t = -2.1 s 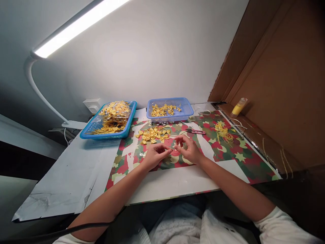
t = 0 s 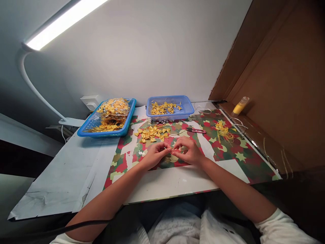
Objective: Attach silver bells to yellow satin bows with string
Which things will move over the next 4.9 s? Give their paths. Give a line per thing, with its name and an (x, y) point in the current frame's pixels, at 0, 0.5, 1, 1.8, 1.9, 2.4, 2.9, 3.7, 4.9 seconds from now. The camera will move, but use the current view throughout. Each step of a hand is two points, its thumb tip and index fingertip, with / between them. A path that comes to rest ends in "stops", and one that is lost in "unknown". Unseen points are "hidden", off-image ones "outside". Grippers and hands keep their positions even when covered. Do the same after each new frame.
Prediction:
left hand: (173, 148)/(170, 152) (169, 143)/(168, 145) (170, 145)/(168, 145) (169, 142)/(167, 143) (169, 142)/(167, 143) (169, 142)/(166, 143) (166, 140)/(163, 141) (164, 140)/(163, 140) (175, 149)/(173, 152)
right hand: (172, 152)/(176, 152) (172, 153)/(176, 154) (170, 150)/(171, 152) (173, 147)/(170, 150) (170, 149)/(169, 153) (169, 151)/(169, 155) (171, 151)/(171, 154) (173, 150)/(173, 153) (173, 144)/(172, 148)

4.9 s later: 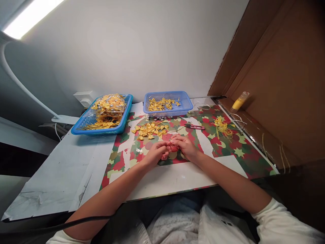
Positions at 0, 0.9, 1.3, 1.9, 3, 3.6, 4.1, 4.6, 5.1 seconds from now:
left hand: (173, 147)/(171, 149) (169, 140)/(167, 143) (169, 139)/(166, 143) (168, 138)/(166, 142) (166, 136)/(164, 141) (172, 148)/(168, 149) (169, 142)/(169, 144) (172, 147)/(170, 151) (168, 145)/(166, 150)
right hand: (171, 141)/(170, 145) (170, 146)/(168, 149) (170, 146)/(168, 150) (170, 147)/(168, 150) (165, 150)/(164, 148) (171, 146)/(170, 149) stops

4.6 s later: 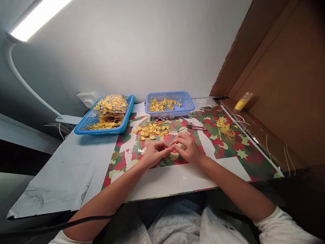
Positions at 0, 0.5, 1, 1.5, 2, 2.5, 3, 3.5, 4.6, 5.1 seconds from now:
thin yellow string: (172, 146) (170, 149) (170, 148) (170, 151) (169, 151) (168, 153) (169, 152) (167, 154) (167, 149) (167, 147)
left hand: (174, 148)/(172, 152) (170, 145)/(168, 150) (170, 146)/(167, 153) (169, 148)/(166, 154) (168, 149)/(166, 152) (169, 149)/(167, 153) (170, 147)/(165, 152) (165, 141)/(159, 148) (166, 140)/(159, 147) (162, 138)/(157, 146)
right hand: (173, 145)/(173, 148) (172, 147)/(174, 150) (173, 148)/(174, 150) (174, 151)/(176, 153) (169, 150)/(174, 147) (168, 152)/(169, 149) (170, 149)/(172, 149) (172, 154)/(173, 151) (171, 150)/(170, 155) (171, 151)/(171, 155)

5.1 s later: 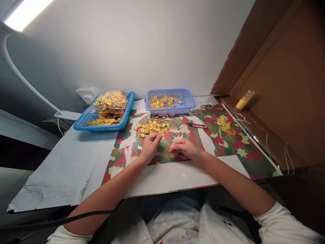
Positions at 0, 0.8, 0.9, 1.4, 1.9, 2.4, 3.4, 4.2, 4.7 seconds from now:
thin yellow string: (167, 144) (174, 142) (173, 142) (173, 142) (171, 141) (170, 141) stops
left hand: (162, 135)/(157, 143) (178, 145)/(177, 146) (178, 144)/(176, 149) (178, 146)/(174, 148) (173, 140)/(171, 142) (171, 138)/(169, 142) (170, 137)/(167, 142) stops
right hand: (171, 148)/(170, 152) (174, 139)/(172, 141) (174, 139)/(172, 141) (174, 139)/(172, 142) (171, 143)/(172, 149) (170, 146)/(168, 150) (172, 144)/(169, 148) (172, 149)/(169, 150) (174, 148)/(168, 152)

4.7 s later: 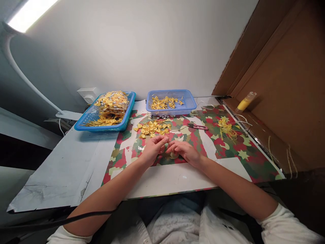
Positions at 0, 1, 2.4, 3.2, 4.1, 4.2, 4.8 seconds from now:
thin yellow string: (169, 142) (167, 141) (167, 152) (187, 172) stops
left hand: (171, 138)/(167, 143) (165, 133)/(163, 137) (166, 148)/(161, 154) (167, 212)/(173, 215) (162, 134)/(162, 135) (161, 134)/(161, 135) (163, 133)/(163, 130)
right hand: (175, 149)/(168, 153) (171, 156)/(171, 162) (167, 155)/(157, 163) (195, 121)/(199, 130) (179, 134)/(178, 133) (178, 135)/(177, 135) (175, 139)/(175, 140)

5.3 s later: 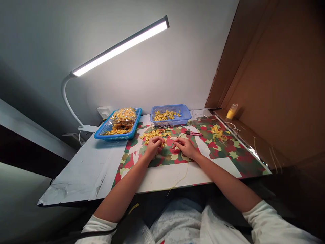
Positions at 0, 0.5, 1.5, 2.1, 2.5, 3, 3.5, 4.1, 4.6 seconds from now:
yellow satin bow: (162, 141) (170, 143) stops
left hand: (163, 141)/(164, 143) (170, 144)/(170, 139) (170, 146)/(171, 139) (170, 146)/(171, 139) (170, 146)/(172, 139) (171, 147)/(172, 140) (170, 145)/(170, 140) stops

